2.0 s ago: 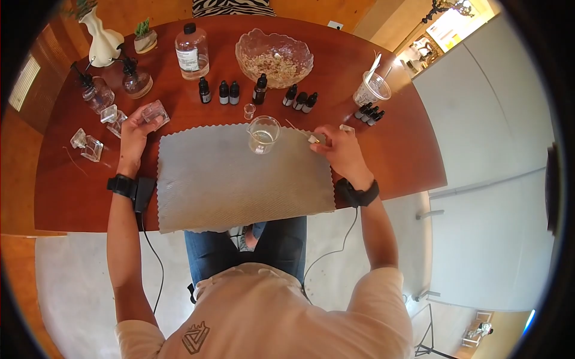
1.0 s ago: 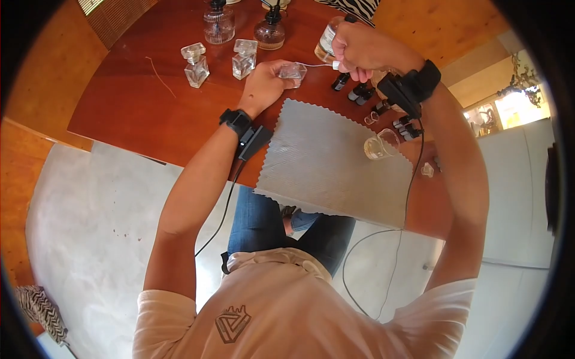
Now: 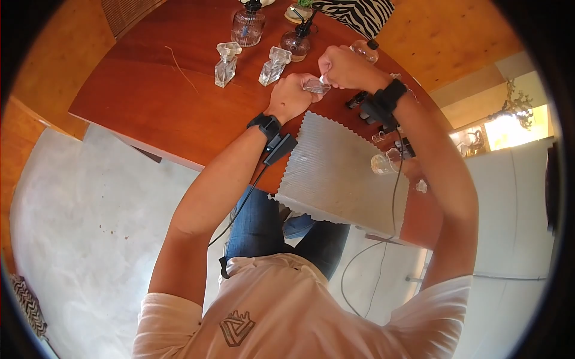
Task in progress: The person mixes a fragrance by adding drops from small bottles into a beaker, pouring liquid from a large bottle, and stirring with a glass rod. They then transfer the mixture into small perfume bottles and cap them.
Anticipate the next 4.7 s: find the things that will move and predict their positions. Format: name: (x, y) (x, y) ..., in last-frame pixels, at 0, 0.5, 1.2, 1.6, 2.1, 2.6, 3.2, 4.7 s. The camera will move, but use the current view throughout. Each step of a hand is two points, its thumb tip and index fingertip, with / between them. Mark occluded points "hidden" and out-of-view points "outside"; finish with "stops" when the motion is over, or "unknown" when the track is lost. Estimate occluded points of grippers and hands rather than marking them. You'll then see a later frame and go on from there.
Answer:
clear square perfume cap: (421, 186) (421, 186) (421, 186) (421, 186) (421, 186) (421, 186) (421, 186) (412, 109)
left hand: (317, 97)/(317, 86) (318, 96)/(318, 86) (317, 95)/(318, 85) (317, 96)/(317, 87) (317, 96)/(317, 87) (317, 97)/(316, 86) (315, 93)/(317, 87) (320, 88)/(321, 73)
right hand: (327, 72)/(330, 73) (323, 74)/(330, 75) (322, 75)/(328, 75) (319, 77)/(328, 76) (317, 76)/(332, 75) (324, 75)/(334, 74) (320, 81)/(329, 76) (418, 120)/(416, 103)

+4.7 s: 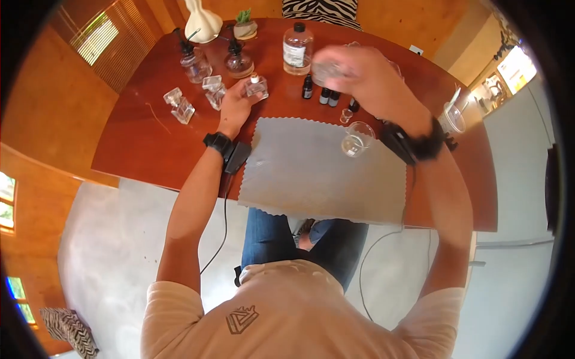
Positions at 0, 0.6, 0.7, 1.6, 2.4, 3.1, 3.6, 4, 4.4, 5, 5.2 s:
clear square perfume cap: (327, 71) (253, 77) (256, 75) (251, 76) stops
small dark dropper bottle: (449, 148) (449, 148) (449, 148) (449, 148) (449, 148) (449, 148) (449, 148) (458, 148) (353, 101) (340, 97) (341, 100)
left hand: (261, 93)/(260, 79) (258, 95)/(256, 84) (258, 95)/(255, 83) (261, 119)/(254, 91) (302, 117)/(306, 105) (300, 80)/(301, 62) (296, 80)/(302, 69) (297, 79)/(302, 70) (350, 118)/(351, 95) (341, 108)/(332, 98) (345, 113)/(334, 106)
right hand: (331, 79)/(321, 62) (257, 81)/(247, 68) (262, 77)/(249, 58) (425, 191)/(419, 183) (414, 191)/(410, 186) (407, 185)/(405, 179) (457, 156)/(458, 146) (454, 147)/(456, 151) (358, 108)/(358, 103) (344, 89)/(345, 92) (346, 96)/(344, 94)

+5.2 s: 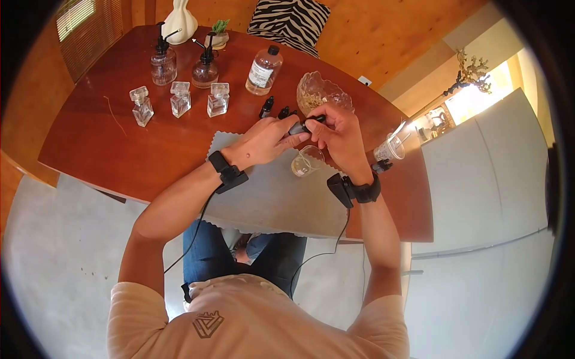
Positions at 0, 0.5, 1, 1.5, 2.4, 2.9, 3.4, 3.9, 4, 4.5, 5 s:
small dark dropper bottle: (304, 126) (306, 130) (305, 130) (293, 122) (306, 132) (303, 133) (304, 134) (302, 133) (302, 132) (300, 133) (305, 140)
left hand: (306, 137)/(295, 130) (309, 138)/(301, 135) (312, 136)/(308, 143) (297, 119)/(299, 137) (307, 142)/(314, 140) (308, 141)/(314, 142) (302, 142)/(311, 147) (304, 141)/(313, 143) (305, 140)/(313, 143) (304, 143)/(311, 143) (307, 151)/(311, 147)
right hand: (310, 123)/(309, 121) (314, 135)/(311, 128) (319, 134)/(315, 124) (360, 122)/(361, 108) (330, 130)/(333, 120) (311, 134)/(313, 130) (309, 137)/(311, 129) (312, 129)/(315, 129) (313, 128)/(316, 129) (308, 133)/(315, 137) (311, 139)/(314, 138)

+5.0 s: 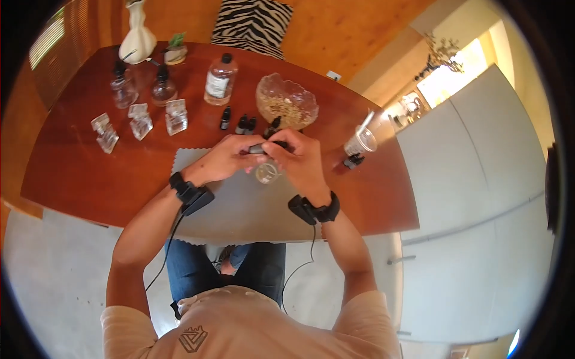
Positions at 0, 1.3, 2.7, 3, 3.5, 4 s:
small dark dropper bottle: (261, 148) hidden (367, 173) stops
small dark dropper bottle: (356, 162) (356, 162) (266, 149) (265, 148) (255, 155) (257, 147)
left hand: (266, 159)/(270, 154) (246, 126)/(250, 113) (264, 151)/(260, 162) (263, 151)/(259, 163) (255, 144)/(254, 168) (258, 146)/(258, 159)
right hand: (268, 146)/(272, 145) (363, 164)/(369, 156) (275, 150)/(278, 141) (273, 152)/(275, 142) (292, 153)/(291, 138) (308, 142)/(308, 138)

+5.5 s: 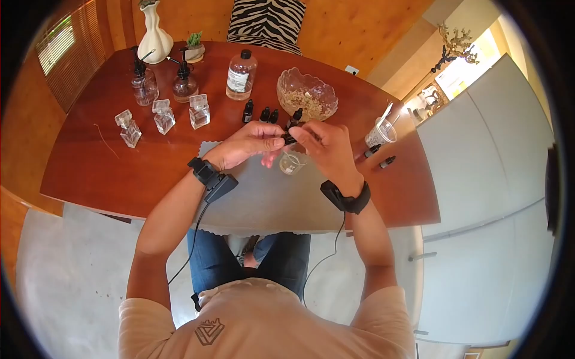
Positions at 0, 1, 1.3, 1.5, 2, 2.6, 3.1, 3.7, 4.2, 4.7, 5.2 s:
small dark dropper bottle: (287, 139) (300, 141) (389, 155) (387, 157) (379, 157) stops
small dark dropper bottle: (370, 152) (370, 152) (370, 152) (370, 152) (370, 152) (337, 135) (293, 132) (295, 138) (285, 141) (285, 129) (286, 137)
left hand: (284, 140)/(286, 150) (286, 137)/(294, 142) (276, 119)/(287, 120) (275, 119)/(285, 121) (273, 117)/(283, 117) (280, 129)/(288, 123) (286, 140)/(286, 148) (288, 147)/(290, 155) (284, 143)/(287, 153) (280, 131)/(285, 140) (285, 141)/(287, 150)
right hand: (295, 137)/(301, 135) (302, 145)/(307, 140) (383, 152)/(384, 149) (386, 156)/(387, 151) (384, 152)/(387, 144) (343, 131)/(343, 130) (295, 135)/(294, 124) (300, 141)/(300, 129) (322, 123)/(323, 114) (320, 133)/(323, 124) (313, 129)/(312, 119)

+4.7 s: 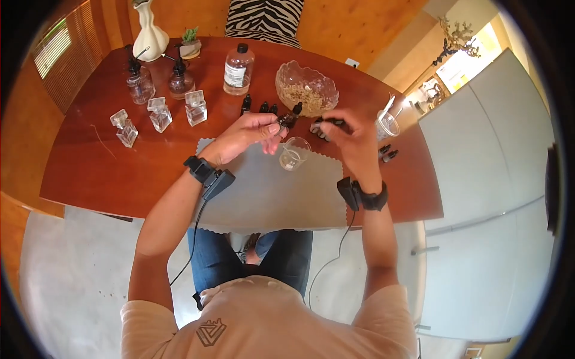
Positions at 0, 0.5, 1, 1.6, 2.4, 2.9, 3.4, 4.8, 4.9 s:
small dark dropper bottle: (283, 124) (285, 132) (289, 133) (290, 137) (296, 132) (376, 139) (375, 145) stops
left hand: (279, 127)/(284, 136) (284, 137)/(286, 146) (284, 142)/(289, 148) (284, 145)/(289, 151) (287, 143)/(289, 148) (274, 111)/(282, 99) (270, 108)/(279, 100) (266, 127)/(273, 127) (267, 129)/(273, 130)
right hand: (320, 128)/(323, 119) (312, 124)/(311, 113) (296, 134)/(296, 130) (294, 137)/(297, 130) (298, 137)/(305, 132) (374, 136)/(376, 134) (377, 141)/(381, 139) (340, 164)/(344, 159) (340, 166)/(343, 158)

